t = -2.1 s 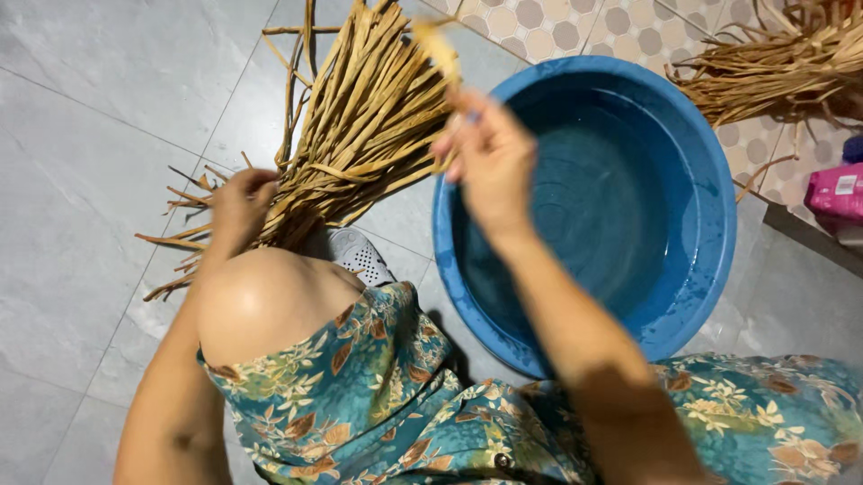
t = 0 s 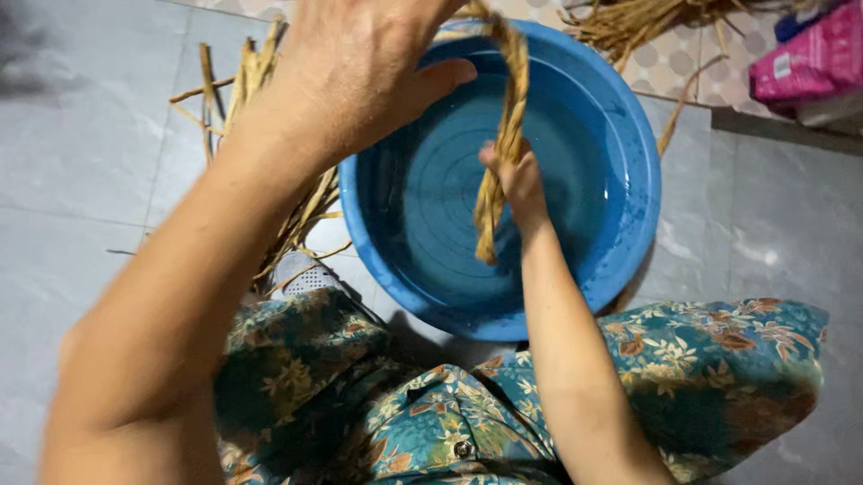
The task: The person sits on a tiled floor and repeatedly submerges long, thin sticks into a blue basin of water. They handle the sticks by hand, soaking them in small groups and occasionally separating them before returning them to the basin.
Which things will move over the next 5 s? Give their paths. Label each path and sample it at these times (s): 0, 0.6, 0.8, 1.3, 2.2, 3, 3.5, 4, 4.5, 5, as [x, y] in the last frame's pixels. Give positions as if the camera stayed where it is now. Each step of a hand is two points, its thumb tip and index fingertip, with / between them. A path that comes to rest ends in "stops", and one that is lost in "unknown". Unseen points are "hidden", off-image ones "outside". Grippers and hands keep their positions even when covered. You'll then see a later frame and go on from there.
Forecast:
small bunch of dried tan sticks: [512, 94] [484, 164] [486, 172] [472, 175] [476, 149] [459, 222] [476, 190] [463, 157] [497, 193] [449, 172]
right hand: [477, 157]/[509, 137] [462, 237]/[465, 232] [486, 230]/[487, 229] [481, 237]/[486, 234] [457, 205]/[445, 219] [576, 198]/[543, 203] [428, 200]/[426, 205] [584, 203]/[538, 202] [479, 194]/[473, 198] [472, 186]/[442, 198]

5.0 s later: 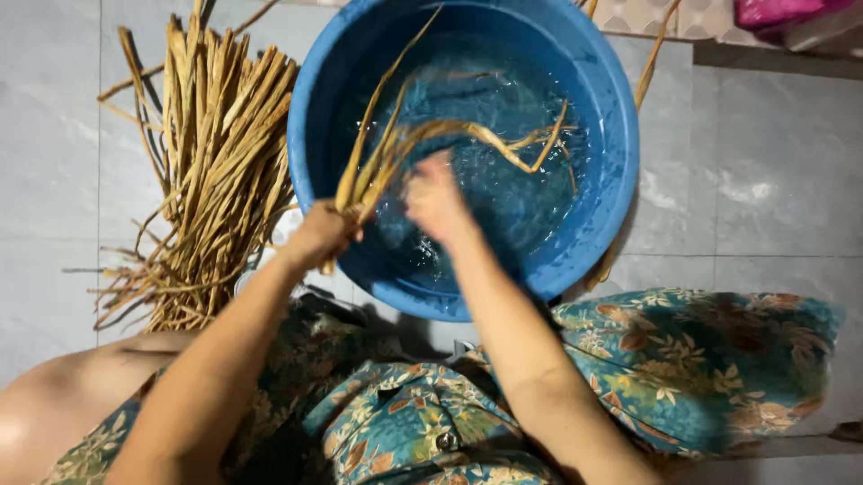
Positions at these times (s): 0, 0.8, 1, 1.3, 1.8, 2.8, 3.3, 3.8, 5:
small bunch of dried tan sticks: [411, 137] [427, 185] [404, 110] [427, 130] [424, 145] [408, 126] [415, 129] [402, 137] [412, 139]
left hand: [361, 207]/[368, 221] [306, 235]/[313, 239] [325, 197]/[335, 198] [419, 224]/[415, 237] [431, 246]/[411, 237] [437, 212]/[440, 217] [401, 227]/[389, 242] [344, 215]/[343, 227] [367, 194]/[365, 223]
right hand: [438, 151]/[408, 167] [566, 158]/[548, 153] [522, 157]/[481, 163] [392, 172]/[393, 166] [403, 219]/[403, 230] [418, 185]/[410, 193] [482, 154]/[473, 168] [551, 159]/[523, 170] [392, 169]/[388, 184]

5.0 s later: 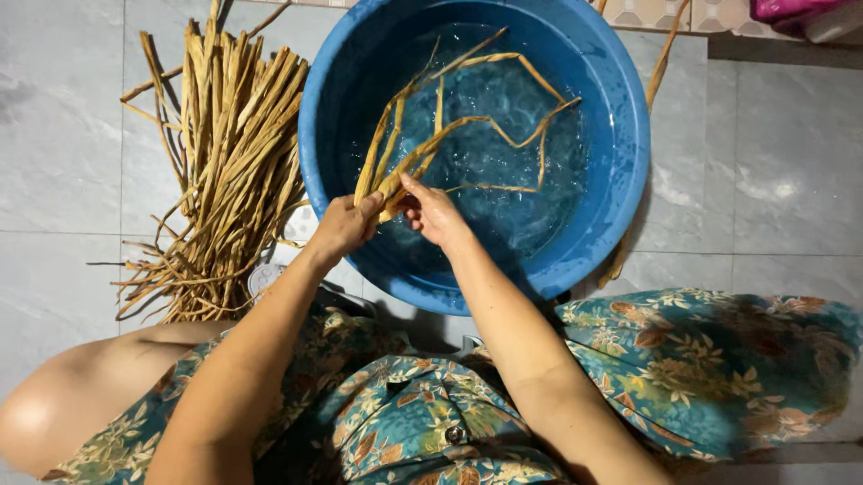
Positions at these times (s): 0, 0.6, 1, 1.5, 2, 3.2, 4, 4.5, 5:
small bunch of dried tan sticks: [425, 135] [419, 177] [403, 151] [413, 157] [429, 162] [468, 215] [473, 229] [428, 204] [468, 235]
left hand: [380, 191]/[378, 219] [350, 225]/[335, 242] [346, 201]/[336, 220] [330, 206]/[332, 208] [400, 231]/[390, 240] [407, 253]/[379, 270] [418, 258]/[395, 268] [348, 212]/[327, 228] [378, 205]/[365, 196]
right hand: [404, 166]/[400, 180] [509, 173]/[509, 175] [509, 153]/[489, 172] [530, 164]/[536, 161] [414, 172]/[411, 184] [438, 181]/[433, 187] [400, 182]/[397, 183] [508, 145]/[561, 128] [389, 243]/[387, 222]

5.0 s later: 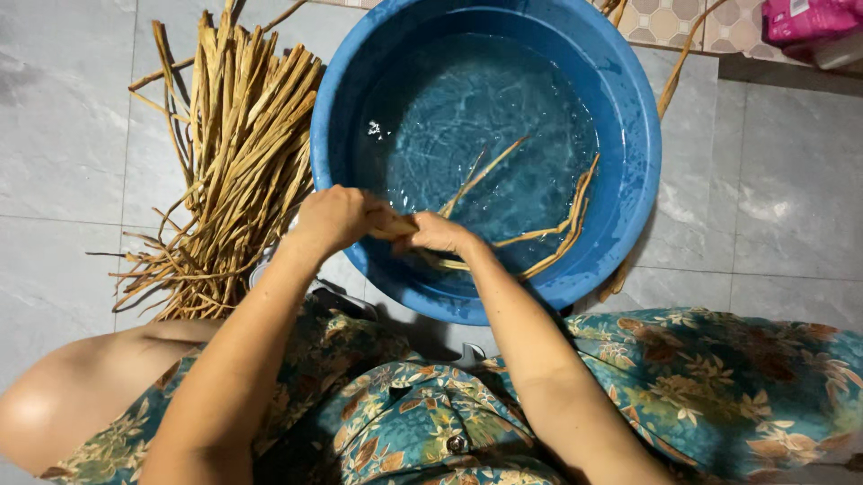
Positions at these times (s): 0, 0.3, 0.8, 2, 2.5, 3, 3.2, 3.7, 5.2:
small bunch of dried tan sticks: [472, 242] [480, 232] [434, 203] [419, 219] [394, 194] [417, 218] [425, 222] [411, 197] [386, 190]
left hand: [384, 210]/[371, 200] [379, 195]/[370, 172] [420, 190]/[396, 159] [434, 210]/[431, 219] [401, 185]/[402, 203] [426, 217]/[428, 221] [439, 219]/[440, 226] [414, 190]/[425, 204] [395, 178]/[404, 175]
right hand: [392, 247]/[391, 226] [456, 208]/[451, 206] [418, 158]/[405, 162] [440, 158]/[428, 156] [465, 150]/[433, 163] [478, 144]/[474, 143] [521, 142]/[516, 149] [425, 142]/[422, 130] [487, 150]/[461, 177]

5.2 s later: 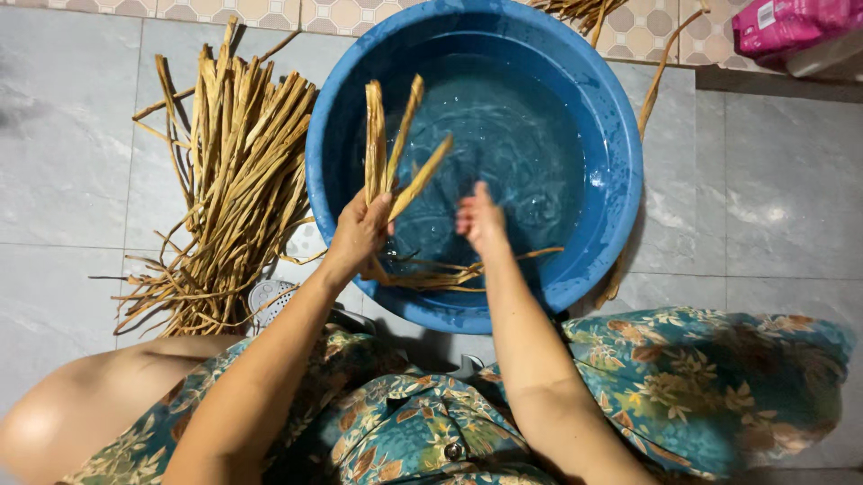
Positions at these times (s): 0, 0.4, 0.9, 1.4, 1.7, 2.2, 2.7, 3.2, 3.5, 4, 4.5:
small bunch of dried tan sticks: [382, 209] [422, 222] [405, 220] [406, 220] [426, 220] [422, 227] [367, 215] [274, 171] [245, 122] [376, 163] [450, 172]
left hand: [390, 197]/[399, 193] [417, 227]/[424, 224] [401, 205]/[405, 200] [406, 210]/[409, 202] [421, 222]/[427, 210] [434, 228]/[423, 207] [388, 186]/[388, 190] [144, 113]/[180, 114] [159, 91]/[184, 82] [420, 228]/[428, 196] [422, 245]/[416, 228]
right hand: [480, 167]/[456, 194] [450, 155]/[436, 145] [420, 162]/[413, 167] [428, 157]/[408, 164] [439, 158]/[422, 146] [421, 160]/[415, 168] [401, 177]/[394, 150] [431, 211]/[417, 187] [473, 169]/[499, 129] [412, 224]/[407, 226] [478, 225]/[478, 227]

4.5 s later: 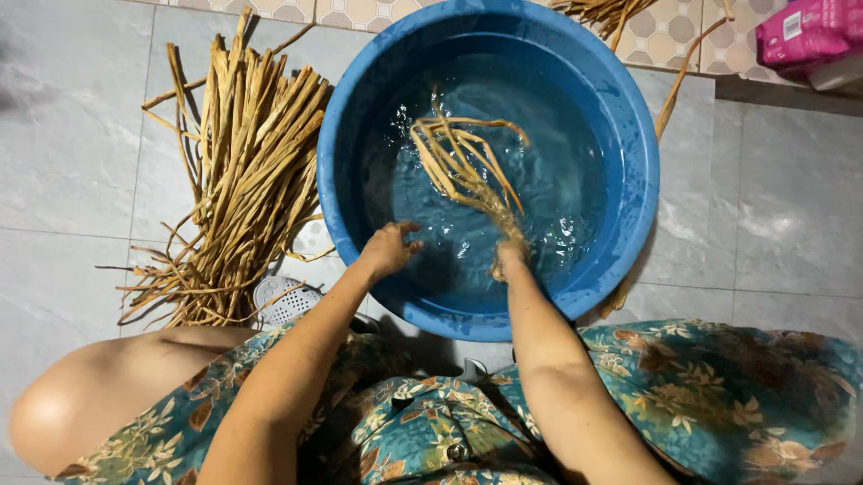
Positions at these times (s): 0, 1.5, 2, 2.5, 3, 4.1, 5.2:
small bunch of dried tan sticks: [458, 168] outside [637, 200] [640, 163] stops
small bunch of dried tan sticks: hidden hidden hidden hidden hidden [227, 140] [477, 87]
left hand: [428, 241]/[422, 223] [397, 118]/[407, 119] [404, 141]/[409, 143] [390, 136]/[393, 126] [259, 109]/[242, 98] [234, 147]/[219, 147] [418, 100]/[443, 53]
right hand: [484, 222]/[484, 225] [829, 117]/[835, 95] [598, 264]/[609, 261] [662, 181]/[661, 180] [468, 184]/[481, 163] [432, 201]/[429, 194] [446, 151]/[470, 134]

